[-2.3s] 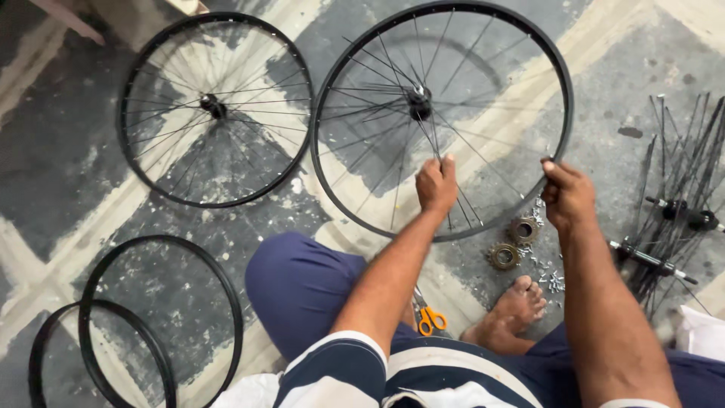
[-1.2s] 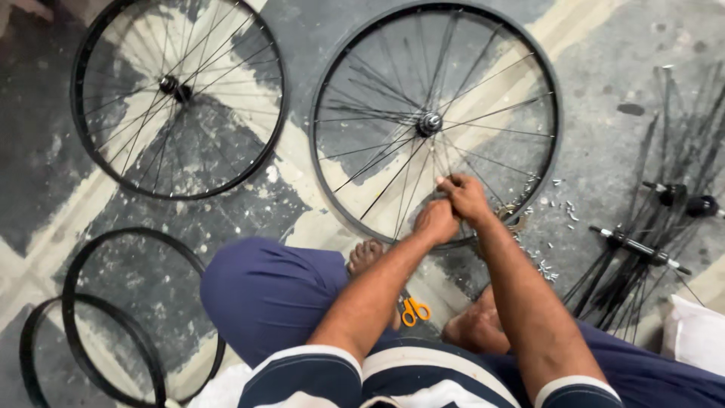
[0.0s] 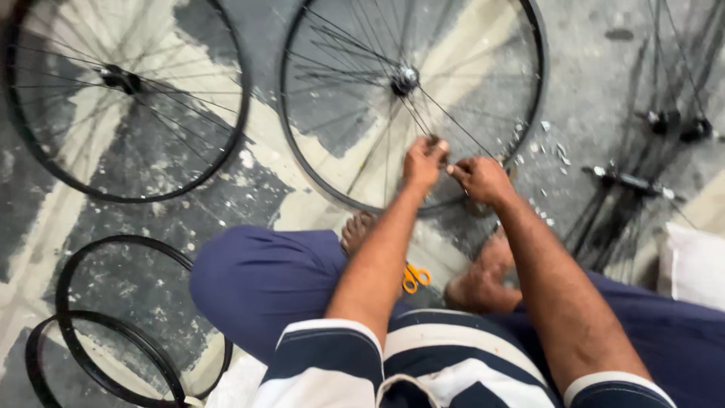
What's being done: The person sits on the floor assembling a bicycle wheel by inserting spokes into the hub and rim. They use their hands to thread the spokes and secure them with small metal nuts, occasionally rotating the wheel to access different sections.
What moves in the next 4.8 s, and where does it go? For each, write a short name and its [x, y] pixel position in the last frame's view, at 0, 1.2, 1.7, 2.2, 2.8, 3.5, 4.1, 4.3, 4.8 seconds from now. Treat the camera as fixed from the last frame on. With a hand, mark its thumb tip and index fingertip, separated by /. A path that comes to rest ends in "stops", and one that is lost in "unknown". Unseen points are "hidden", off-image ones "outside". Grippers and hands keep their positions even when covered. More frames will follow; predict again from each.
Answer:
left hand: [445, 141]/[442, 140] [476, 174]/[460, 169] [480, 172]/[465, 169] [481, 164]/[466, 161] [479, 163]/[464, 160] [481, 165]/[465, 161] [481, 165]/[467, 161] [481, 165]/[467, 162] [480, 175]/[482, 171]
right hand: [454, 170]/[457, 169] [511, 187]/[515, 185] [513, 179]/[508, 184] [499, 189]/[507, 189] [506, 185]/[504, 179] [496, 186]/[494, 181] [486, 186]/[488, 180] [487, 185]/[491, 182] [483, 189]/[481, 185]

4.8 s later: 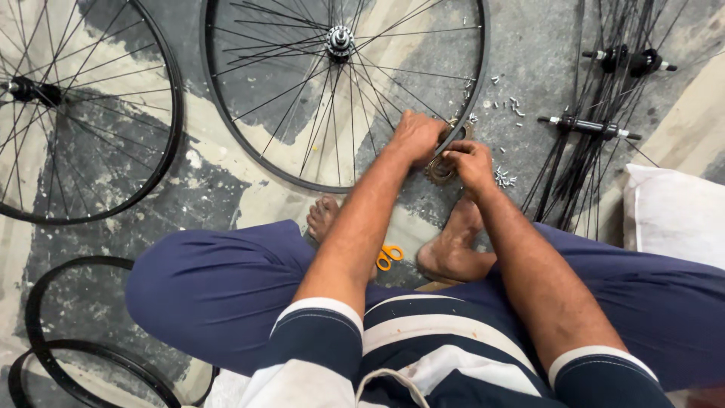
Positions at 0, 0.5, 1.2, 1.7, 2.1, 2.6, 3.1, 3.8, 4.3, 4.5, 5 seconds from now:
partly laced black bicycle wheel: [343, 52] [342, 50] [343, 52] [344, 51] [343, 49] [340, 67] [333, 64] [343, 49] [342, 52] [349, 52] [344, 65]
left hand: [440, 141]/[441, 136] [439, 150]/[435, 141] [431, 150]/[428, 148] [431, 148]/[429, 146] [431, 150]/[426, 143] [426, 149]/[426, 142] [419, 151]/[420, 144] [399, 132]/[374, 119] [390, 153]/[375, 142] [417, 162]/[407, 155] [440, 144]/[430, 135]
right hand: [447, 154]/[444, 151] [444, 155]/[443, 152] [441, 160]/[441, 156] [441, 160]/[442, 155] [439, 156]/[441, 153] [432, 158]/[433, 151] [440, 155]/[438, 150] [449, 148]/[448, 143] [445, 147]/[444, 145] [460, 132]/[459, 130] [466, 158]/[464, 154]

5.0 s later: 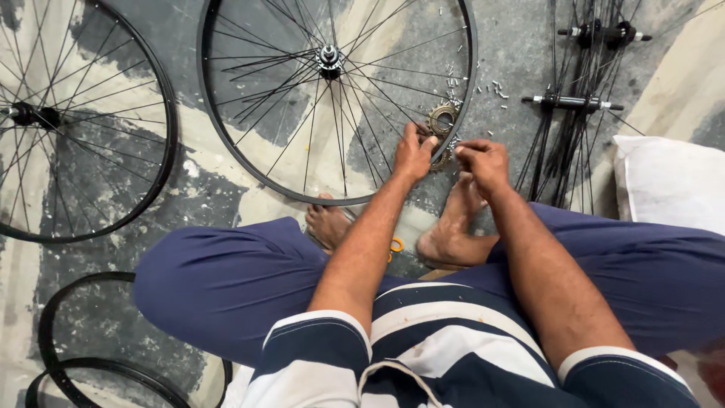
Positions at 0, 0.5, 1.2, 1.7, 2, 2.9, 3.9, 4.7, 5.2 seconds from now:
left hand: [434, 139]/[423, 130] [437, 140]/[425, 132] [436, 139]/[425, 132] [437, 142]/[422, 134] [437, 141]/[421, 129] [430, 139]/[418, 128] [437, 148]/[435, 145] [438, 147]/[432, 146] [438, 148]/[437, 143]
right hand: [459, 150]/[457, 147] [445, 157]/[446, 151] [446, 154]/[447, 149] [444, 157]/[446, 149] [443, 157]/[444, 148] [444, 137]/[443, 146] stops

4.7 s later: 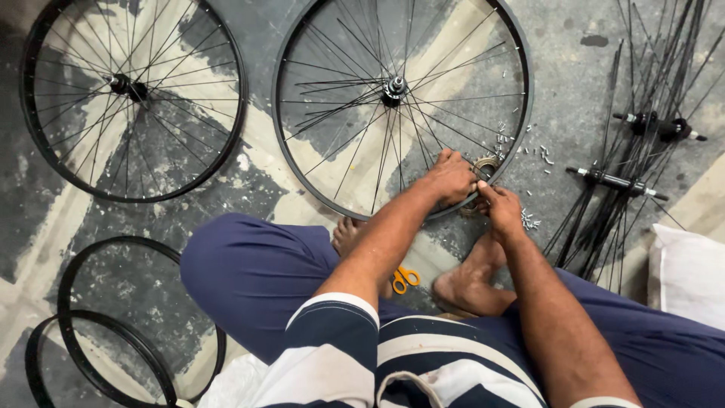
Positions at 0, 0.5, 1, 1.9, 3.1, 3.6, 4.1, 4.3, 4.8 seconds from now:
partly laced black bicycle wheel: [401, 95] [400, 96] [400, 96] [408, 96] [411, 105] [411, 98] [414, 91] [414, 82] [459, 87]
left hand: [474, 189]/[468, 188] [474, 190]/[473, 185] [476, 187]/[470, 183] [396, 117]/[389, 108] [408, 138]/[401, 141] [419, 145]/[413, 146] [421, 149]/[416, 158] [423, 138]/[417, 149] [425, 141]/[437, 161]
right hand: [482, 183]/[478, 193] [480, 183]/[478, 193] [482, 183]/[480, 193] [439, 181]/[448, 177] [416, 195]/[424, 201] [445, 183]/[449, 189] [495, 172]/[507, 183] [519, 150]/[524, 165] [695, 65]/[686, 100]

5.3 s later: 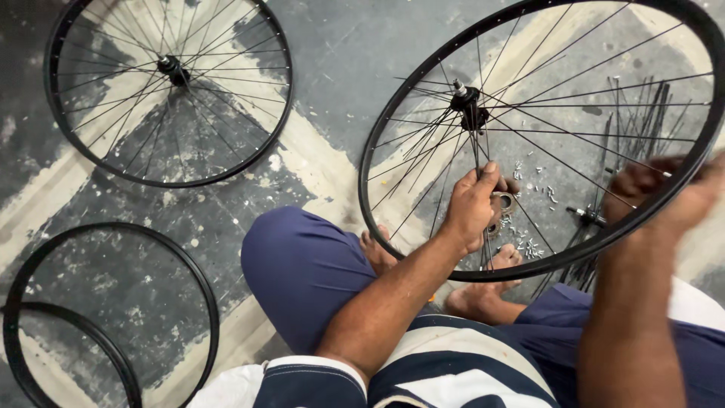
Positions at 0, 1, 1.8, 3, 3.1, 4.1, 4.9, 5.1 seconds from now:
partly laced black bicycle wheel: [521, 122] [530, 127] [517, 121] [489, 139] [484, 137] [552, 100] [393, 29] [432, 69]
left hand: [492, 166]/[499, 186] [493, 184]/[460, 149] [483, 179]/[485, 162] [459, 167]/[453, 158] [457, 168]/[452, 161] [496, 184]/[496, 180] [377, 112]/[373, 111] [419, 142]/[416, 138]
right hand: [723, 166]/[678, 176] [452, 186]/[455, 162] [430, 171]/[423, 159] [495, 187]/[491, 181] [569, 180]/[542, 177] [606, 54]/[632, 41] outside/[511, 2] [557, 76]/[559, 89]

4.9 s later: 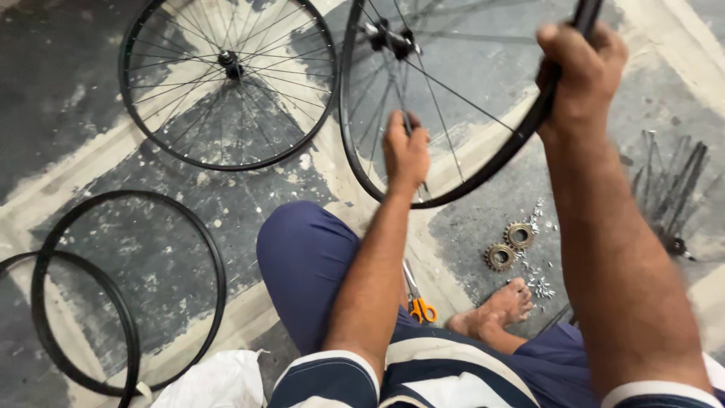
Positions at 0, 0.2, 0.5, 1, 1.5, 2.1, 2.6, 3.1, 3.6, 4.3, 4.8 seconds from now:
partly laced black bicycle wheel: [447, 57] [474, 97] [481, 146] [465, 157] [471, 158] [468, 156] [470, 156] [464, 157] [460, 155] [450, 154] [450, 152]
left hand: [419, 129]/[416, 128] [453, 162]/[450, 158] [473, 207]/[468, 202] [473, 222]/[463, 219] [469, 213]/[470, 221] [448, 201]/[442, 203] [490, 204]/[492, 211] [524, 234]/[509, 231] [514, 229]/[501, 227] [502, 239]/[490, 230] [502, 237]/[490, 229]
right hand: [553, 31]/[558, 44] [593, 116]/[594, 129] [581, 202]/[567, 203] [545, 225]/[547, 229] [474, 198]/[473, 201] [475, 210]/[476, 218] [504, 252]/[501, 256] [550, 263]/[546, 258] [547, 255]/[541, 254] [524, 258]/[523, 253] [509, 255]/[510, 251]

